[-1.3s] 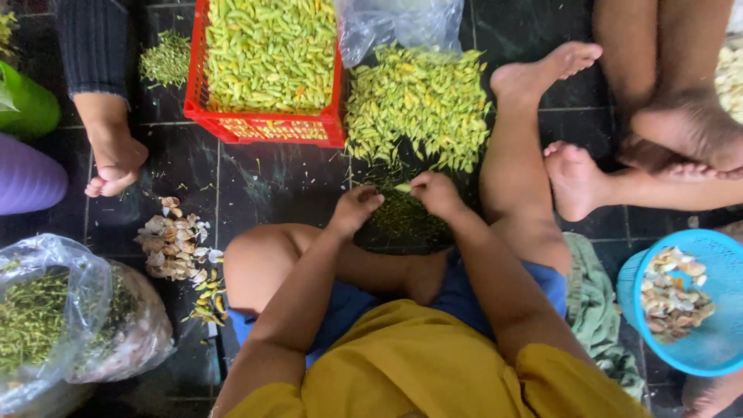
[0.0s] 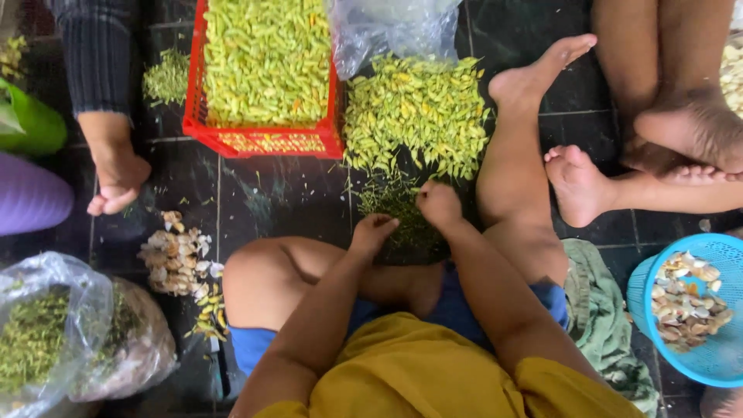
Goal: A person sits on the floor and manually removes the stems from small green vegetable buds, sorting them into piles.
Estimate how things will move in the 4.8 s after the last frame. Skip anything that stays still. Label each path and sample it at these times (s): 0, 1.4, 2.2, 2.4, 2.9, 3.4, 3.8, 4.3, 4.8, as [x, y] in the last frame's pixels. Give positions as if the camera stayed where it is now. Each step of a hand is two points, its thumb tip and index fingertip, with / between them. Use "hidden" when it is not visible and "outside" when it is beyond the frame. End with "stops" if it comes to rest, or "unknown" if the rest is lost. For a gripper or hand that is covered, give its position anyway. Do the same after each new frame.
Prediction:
left hand: [401, 221]/[390, 219] [389, 204]/[386, 208] [387, 204]/[388, 214] [394, 205]/[390, 212] [388, 204]/[387, 212] [384, 206]/[385, 217] [388, 204]/[386, 209] [379, 203]/[384, 198] [390, 201]/[388, 204]
right hand: [419, 196]/[424, 197] [397, 213]/[399, 212] [426, 194]/[432, 196] [396, 211]/[395, 212] [398, 215]/[400, 214] [418, 201]/[424, 203] [398, 210]/[396, 207] [421, 195]/[423, 194] [437, 184]/[438, 186]

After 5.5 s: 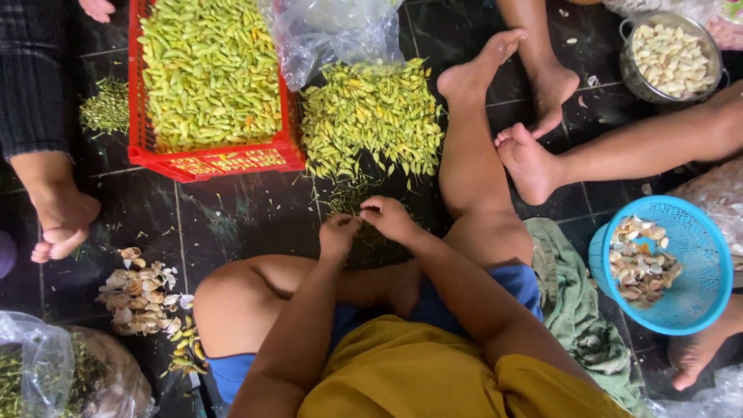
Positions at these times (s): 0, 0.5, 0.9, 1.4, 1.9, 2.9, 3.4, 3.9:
left hand: [359, 219]/[354, 221] [363, 223]/[359, 222] [363, 222]/[361, 222] [355, 213]/[355, 214] [368, 227]/[364, 224] [358, 213]/[361, 228] [361, 201]/[363, 217] [372, 210]/[362, 208]
right hand: [362, 214]/[361, 207] [364, 215]/[363, 216] [378, 200]/[374, 205] [387, 181]/[393, 184] [366, 216]/[367, 221] [463, 55]/[465, 59] [406, 162]/[410, 151] [369, 187]/[370, 188]

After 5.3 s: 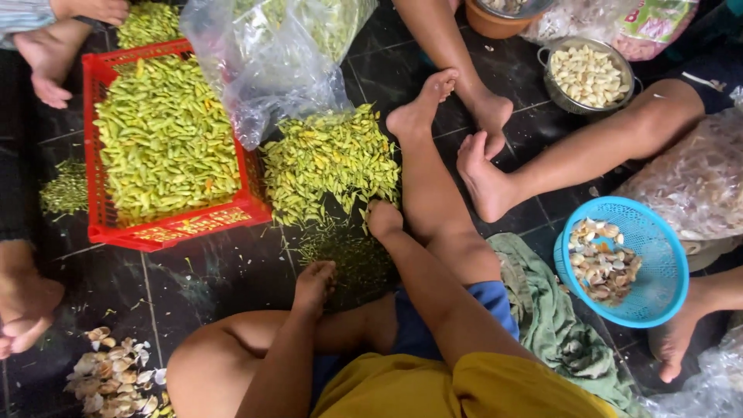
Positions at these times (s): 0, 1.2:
left hand: [333, 262]/[333, 265] [352, 267]/[352, 282]
right hand: [364, 210]/[372, 210] [180, 400]/[170, 389]

